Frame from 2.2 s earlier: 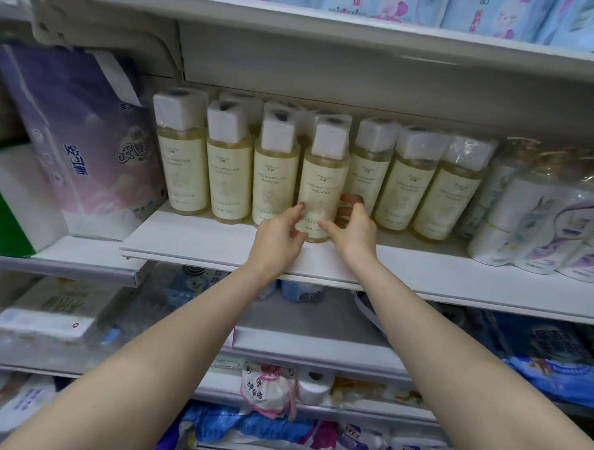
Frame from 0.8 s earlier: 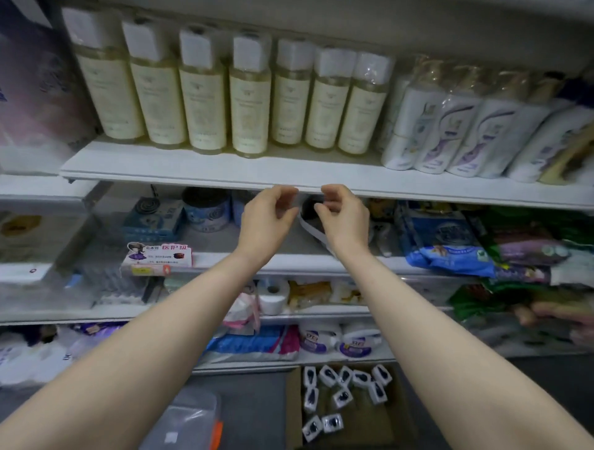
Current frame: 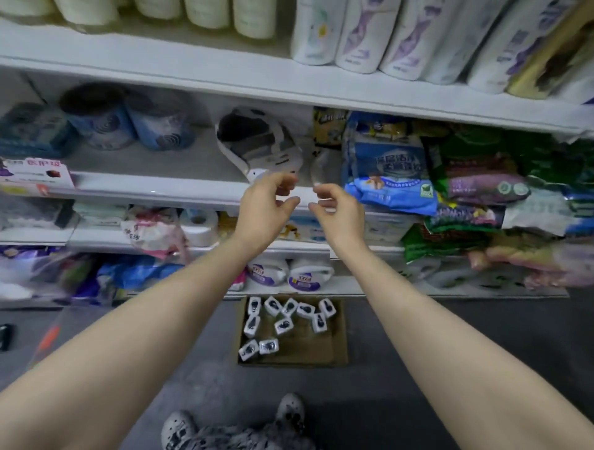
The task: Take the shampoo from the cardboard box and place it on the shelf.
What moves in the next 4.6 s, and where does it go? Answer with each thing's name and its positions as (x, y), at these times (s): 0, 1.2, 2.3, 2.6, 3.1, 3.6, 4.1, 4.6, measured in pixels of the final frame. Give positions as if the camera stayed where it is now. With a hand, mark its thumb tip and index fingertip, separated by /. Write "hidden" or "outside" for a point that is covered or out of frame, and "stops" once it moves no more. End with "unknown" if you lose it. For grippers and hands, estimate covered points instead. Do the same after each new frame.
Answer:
yellow shampoo bottle with white cap: (269, 346) (269, 346) (269, 345) (270, 348) (272, 340) (275, 317) (279, 291) (290, 273)
left hand: (295, 198)/(295, 179) (266, 303)/(269, 293) (266, 352)/(267, 335) (264, 355)/(265, 340) (266, 347)/(268, 334) (270, 320)/(267, 303) (276, 270)/(273, 260) (287, 231)/(282, 225)
right hand: (312, 205)/(314, 191) (287, 308)/(285, 298) (275, 353)/(274, 337) (275, 353)/(272, 339) (279, 346)/(275, 333) (279, 317)/(282, 302) (288, 271)/(288, 263) (300, 230)/(299, 225)

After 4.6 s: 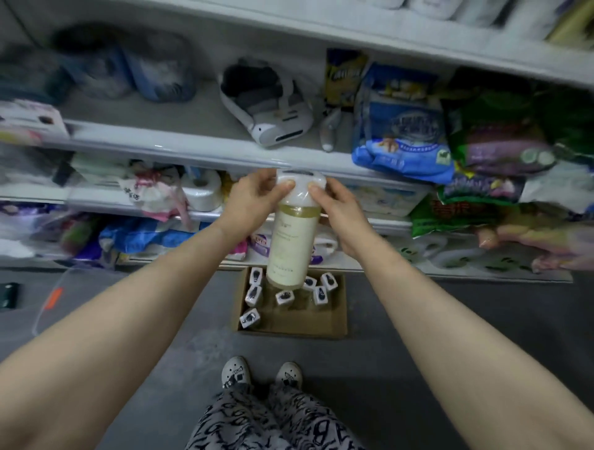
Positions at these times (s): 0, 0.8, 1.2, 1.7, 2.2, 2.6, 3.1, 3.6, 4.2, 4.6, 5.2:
yellow shampoo bottle with white cap: (295, 230) (226, 151) (66, 79) outside outside outside outside outside outside outside outside
left hand: (294, 183)/(288, 180) (193, 21)/(196, 42) outside outside outside outside outside outside outside outside outside
right hand: (307, 185)/(307, 181) (231, 33)/(231, 51) outside outside outside outside outside outside outside outside outside

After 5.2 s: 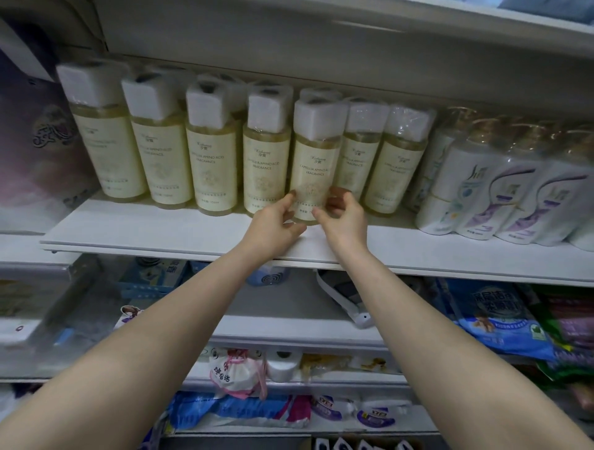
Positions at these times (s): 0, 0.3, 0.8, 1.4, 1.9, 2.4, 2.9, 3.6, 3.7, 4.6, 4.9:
left hand: (303, 225)/(289, 190) (308, 232)/(305, 202) (362, 288)/(366, 264) (443, 359)/(444, 340) (422, 425)/(421, 406) outside/(387, 439) outside outside outside outside outside
right hand: (315, 209)/(327, 194) (334, 220)/(346, 201) (389, 287)/(395, 272) (458, 365)/(460, 351) (438, 431)/(436, 416) outside outside outside outside outside outside

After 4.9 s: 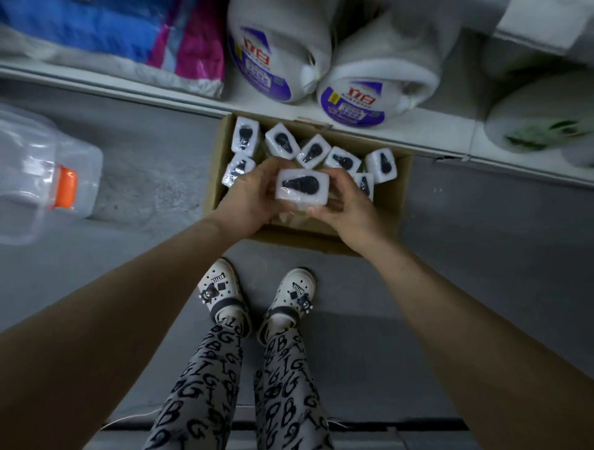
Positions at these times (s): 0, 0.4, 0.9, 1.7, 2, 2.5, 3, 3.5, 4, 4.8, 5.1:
yellow shampoo bottle with white cap: (301, 192) (353, 245) hidden hidden hidden hidden hidden hidden hidden hidden hidden
left hand: (295, 208)/(294, 178) (320, 192)/(313, 137) unknown
right hand: (303, 208)/(314, 174) (349, 205)/(362, 132) unknown

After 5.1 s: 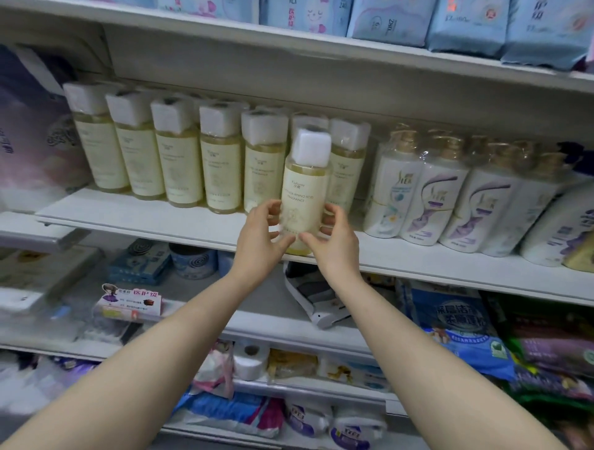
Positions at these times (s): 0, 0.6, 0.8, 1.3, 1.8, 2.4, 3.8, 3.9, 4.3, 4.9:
yellow shampoo bottle with white cap: (304, 192) (305, 180) (305, 177) stops
left hand: (296, 234)/(280, 202) (289, 225)/(283, 190) (292, 223)/(283, 189) (297, 224)/(292, 199) (310, 229)/(302, 203) (382, 341)/(372, 319) outside outside outside outside
right hand: (299, 233)/(323, 206) (298, 219)/(318, 201) (299, 214)/(319, 201) (297, 209)/(321, 193) (326, 226)/(332, 205) (391, 332)/(383, 310) outside outside outside outside

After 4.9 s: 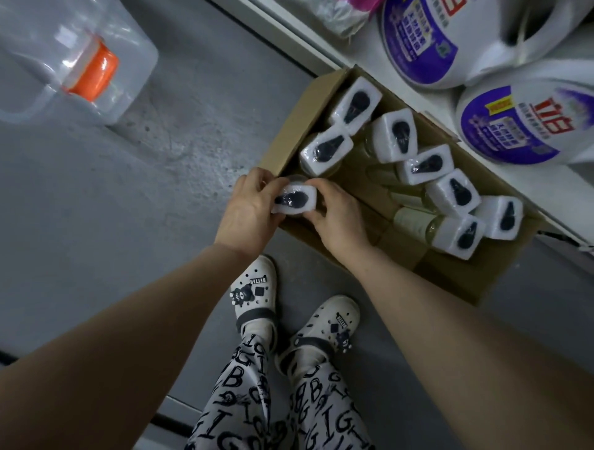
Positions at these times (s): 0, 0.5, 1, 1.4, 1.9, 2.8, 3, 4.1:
yellow shampoo bottle with white cap: (294, 198) (345, 207) outside hidden hidden hidden hidden hidden
left hand: (278, 214)/(282, 184) (333, 229)/(328, 187) unknown
right hand: (305, 214)/(306, 189) (358, 222)/(359, 192) outside unknown

